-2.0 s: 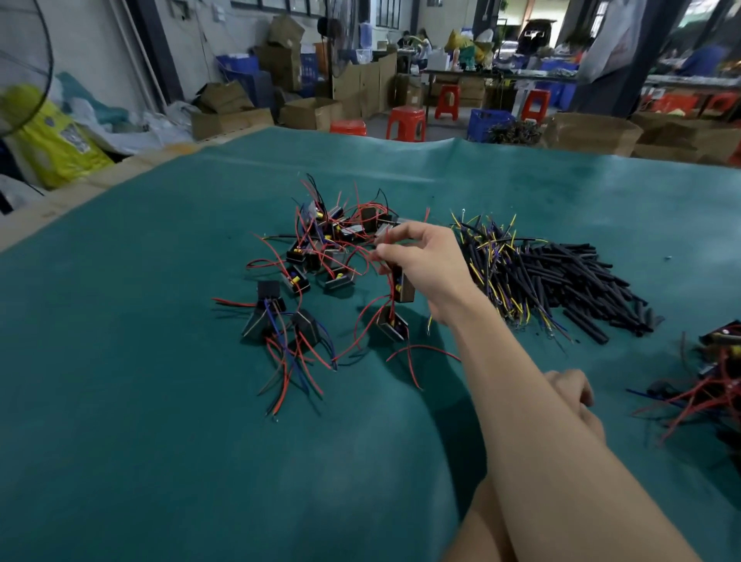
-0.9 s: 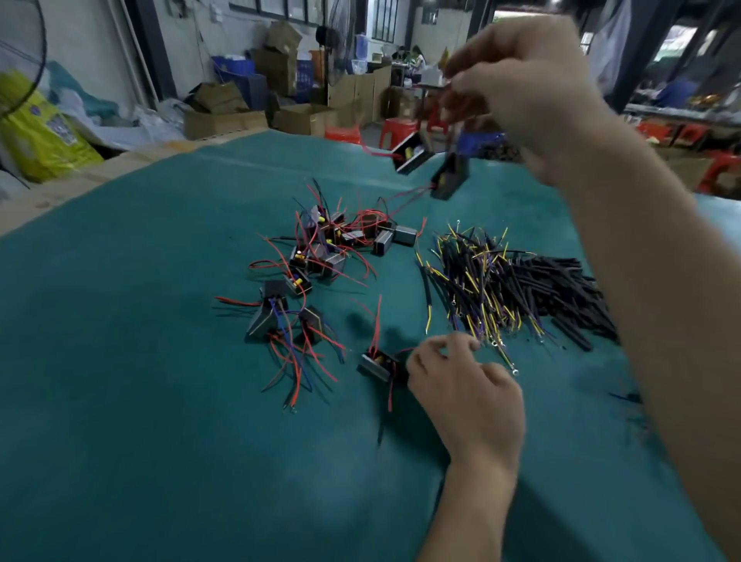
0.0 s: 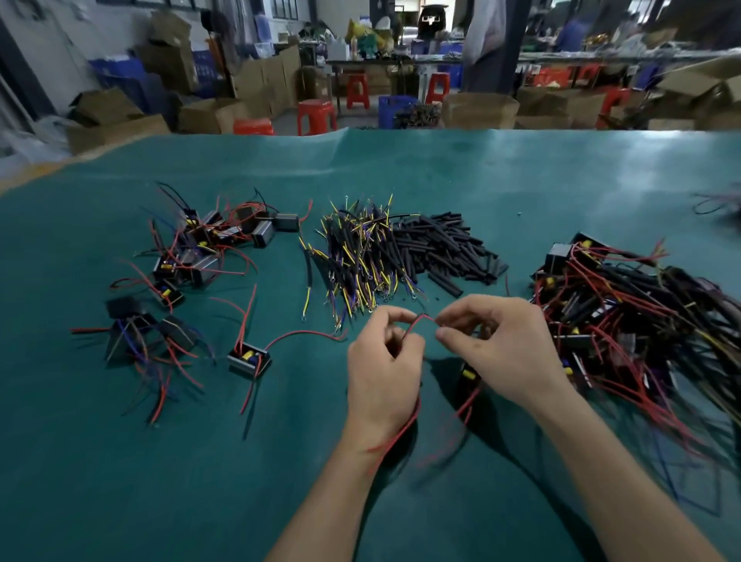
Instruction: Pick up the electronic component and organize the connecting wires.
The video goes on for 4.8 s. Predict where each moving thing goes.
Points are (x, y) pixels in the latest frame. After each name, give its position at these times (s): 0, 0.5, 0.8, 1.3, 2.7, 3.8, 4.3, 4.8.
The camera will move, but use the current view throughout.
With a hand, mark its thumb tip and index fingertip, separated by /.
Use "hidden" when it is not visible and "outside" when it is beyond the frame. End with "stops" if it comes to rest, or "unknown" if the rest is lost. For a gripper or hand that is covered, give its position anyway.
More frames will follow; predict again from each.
pair of wired black driver modules: (461, 380) (466, 376) (457, 371) (442, 381) (432, 385) (432, 393) stops
black heat-shrink sleeve: hidden hidden hidden hidden hidden (475, 333) (483, 348) (486, 347)
left hand: (416, 336)/(420, 325) (411, 327)/(417, 325) (406, 325)/(409, 329) (424, 324)/(418, 324) (424, 326)/(445, 331) (448, 340)/(459, 327) (445, 337)/(456, 324) (438, 338)/(450, 346)
right hand: (437, 331)/(439, 325) (444, 326)/(448, 331) (442, 323)/(447, 328) (431, 355)/(421, 341) (440, 282)/(447, 279) (458, 299)/(464, 307) (456, 297)/(448, 305) (459, 296)/(455, 312)

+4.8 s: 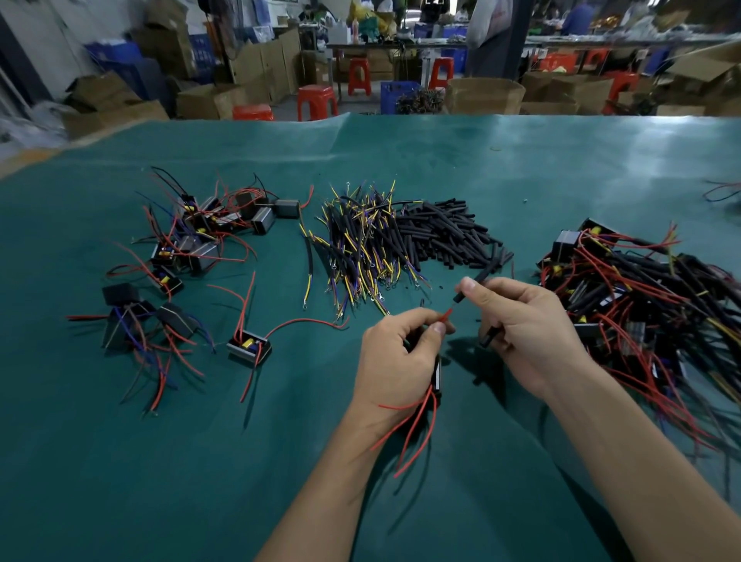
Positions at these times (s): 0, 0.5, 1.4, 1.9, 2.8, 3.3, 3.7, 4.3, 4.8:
pair of wired black driver modules: (434, 382) (434, 384) (431, 393) (441, 400) (438, 376) (427, 368) (421, 363) stops
black heat-shrink sleeve: (476, 282) (456, 296) (428, 322) (438, 324) (427, 317) (413, 308) (404, 304) (395, 301) (395, 301)
black heat-shrink sleeve: (491, 335) (482, 348) (480, 327) (485, 326) (464, 306) (481, 286) (468, 291) (461, 298) (454, 295)
left hand: (442, 326)/(455, 334) (434, 327)/(446, 330) (433, 325)/(435, 328) (447, 330)/(439, 338) (431, 325)/(431, 316) (421, 316)/(425, 313) (416, 311)/(417, 309) (406, 307)/(406, 305) (407, 307)/(407, 304)
right hand: (464, 283)/(460, 300) (443, 309)/(437, 316) (441, 307)/(444, 304) (446, 305)/(452, 311) (464, 295)/(465, 288) (481, 282)/(483, 275) (469, 286)/(474, 284) (464, 291)/(472, 291) (462, 289)/(466, 291)

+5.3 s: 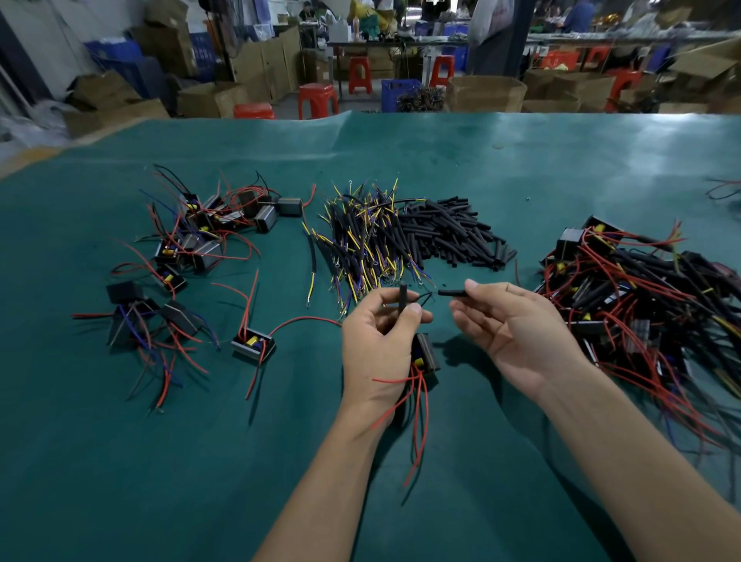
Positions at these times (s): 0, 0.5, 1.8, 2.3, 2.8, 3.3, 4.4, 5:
pair of wired black driver modules: (423, 358) (422, 357) (431, 372) (432, 374) (439, 381) (432, 378) (442, 387) (442, 388)
black heat-shrink sleeve: (403, 301) (403, 300) (423, 312) (407, 314) (418, 315) (411, 313) (432, 315) (439, 316)
black heat-shrink sleeve: (460, 293) (459, 298) (465, 297) (440, 314) (442, 311) (423, 312) (449, 314) (451, 319)
left hand: (413, 305)/(415, 298) (416, 303)/(424, 292) (432, 316)/(462, 289) (417, 328)/(429, 302) (435, 324)/(421, 324) (422, 334)/(425, 308) (438, 317)/(442, 333) (443, 323)/(442, 337)
right hand: (464, 285)/(475, 289) (461, 297)/(481, 298) (446, 300)/(460, 280) (413, 325)/(428, 307) (422, 310)/(447, 319) (431, 366)/(424, 340) (461, 294)/(464, 305) (448, 302)/(449, 306)

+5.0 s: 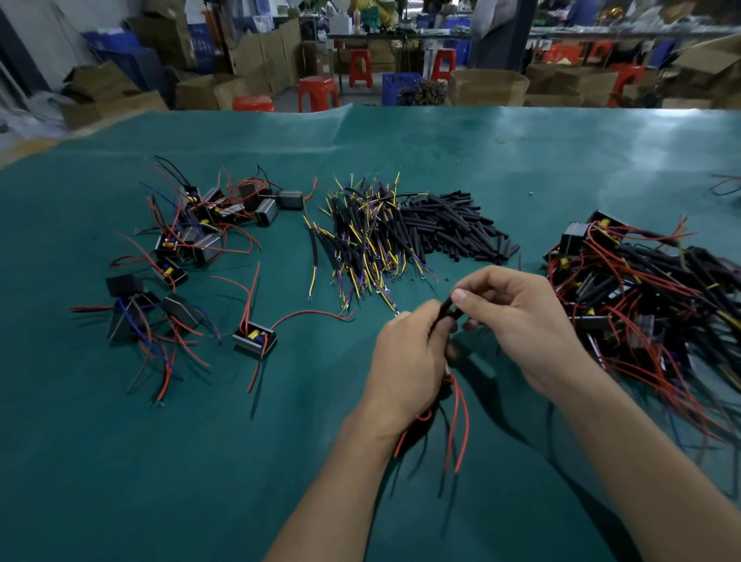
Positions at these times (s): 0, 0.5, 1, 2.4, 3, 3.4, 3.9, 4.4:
pair of wired black driver modules: (445, 382) (442, 373) (438, 379) (433, 396) (432, 393) (434, 396) (432, 388) (433, 372)
black heat-shrink sleeve: (454, 313) (451, 312) (455, 309) (446, 307) (447, 307) (447, 307) (447, 307) (442, 303)
black cable with yellow and purple wires: hidden hidden hidden hidden hidden (380, 241) (429, 209) (521, 322)
left hand: (446, 317)/(445, 331) (450, 318)/(450, 310) (455, 313)/(458, 314) (440, 310)/(444, 312) (438, 318)/(444, 323) (436, 320)/(446, 321) (442, 312)/(446, 316) (432, 312)/(443, 312)
right hand: (451, 297)/(452, 300) (455, 294)/(456, 293) (464, 300)/(463, 298) (382, 232)/(379, 220) (343, 234)/(350, 237) (356, 235)/(377, 224) (421, 200)/(399, 193) (493, 272)/(478, 268)

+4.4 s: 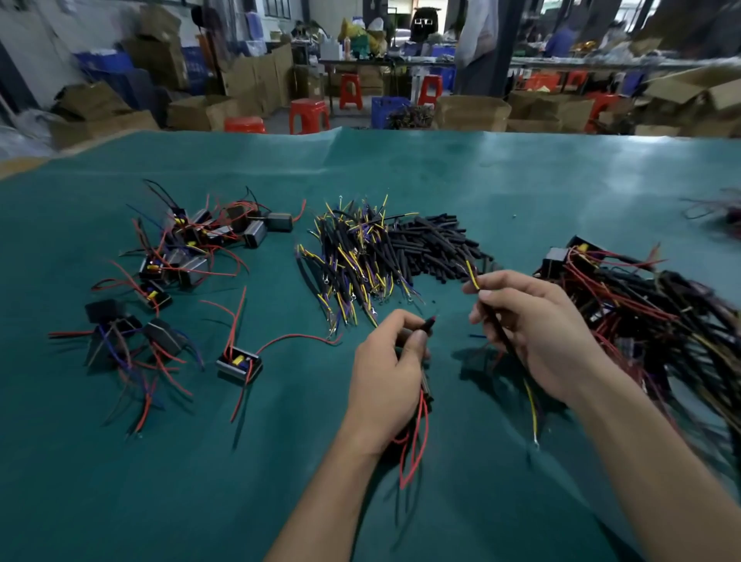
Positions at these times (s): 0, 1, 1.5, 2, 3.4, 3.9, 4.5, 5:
black heat-shrink sleeve: (425, 327) (410, 321) (412, 321) (412, 322) (408, 331) (409, 332) (412, 343) (410, 343)
black cable with yellow and purple wires: (507, 345) (459, 386) (438, 388) (435, 392) (431, 387) (435, 388) (433, 404) (432, 406)
left hand: (419, 335)/(430, 336) (407, 329)/(418, 327) (412, 336)/(421, 326) (413, 333)/(420, 327) (414, 336)/(432, 321) (414, 340)/(432, 319) (434, 338)/(438, 331) (430, 340)/(435, 331)
right hand: (478, 295)/(464, 292) (441, 330)/(453, 319) (438, 331)/(447, 327) (442, 329)/(454, 313) (441, 321)/(439, 320) (441, 316)/(435, 315) (438, 333)/(442, 327) (437, 337)/(445, 329)

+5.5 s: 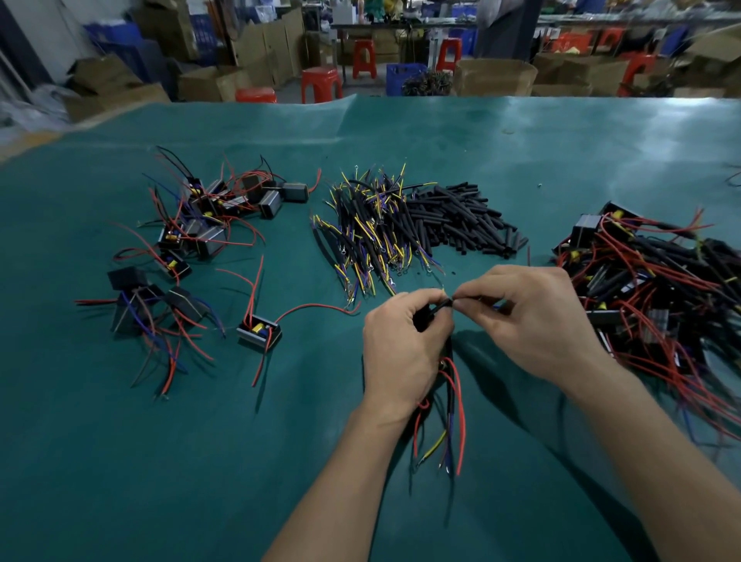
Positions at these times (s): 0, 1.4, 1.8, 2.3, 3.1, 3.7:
pair of wired black driver modules: (441, 373) (439, 375) (443, 377) (438, 371) (436, 385) (430, 393)
black heat-shrink sleeve: (428, 311) (428, 313) (432, 318) (424, 310) (430, 301) (443, 305)
black heat-shrink sleeve: (440, 305) (438, 308) (444, 313) (437, 305) (454, 312) (458, 320)
left hand: (448, 308)/(454, 300) (445, 310)/(452, 299) (453, 315)/(459, 304) (439, 307)/(443, 296) (428, 309)/(435, 296) (439, 312)/(450, 300)
right hand: (456, 301)/(455, 298) (457, 307)/(456, 303) (460, 314)/(467, 321) (451, 301)/(453, 299) (471, 298)/(470, 295) (468, 313)/(470, 302)

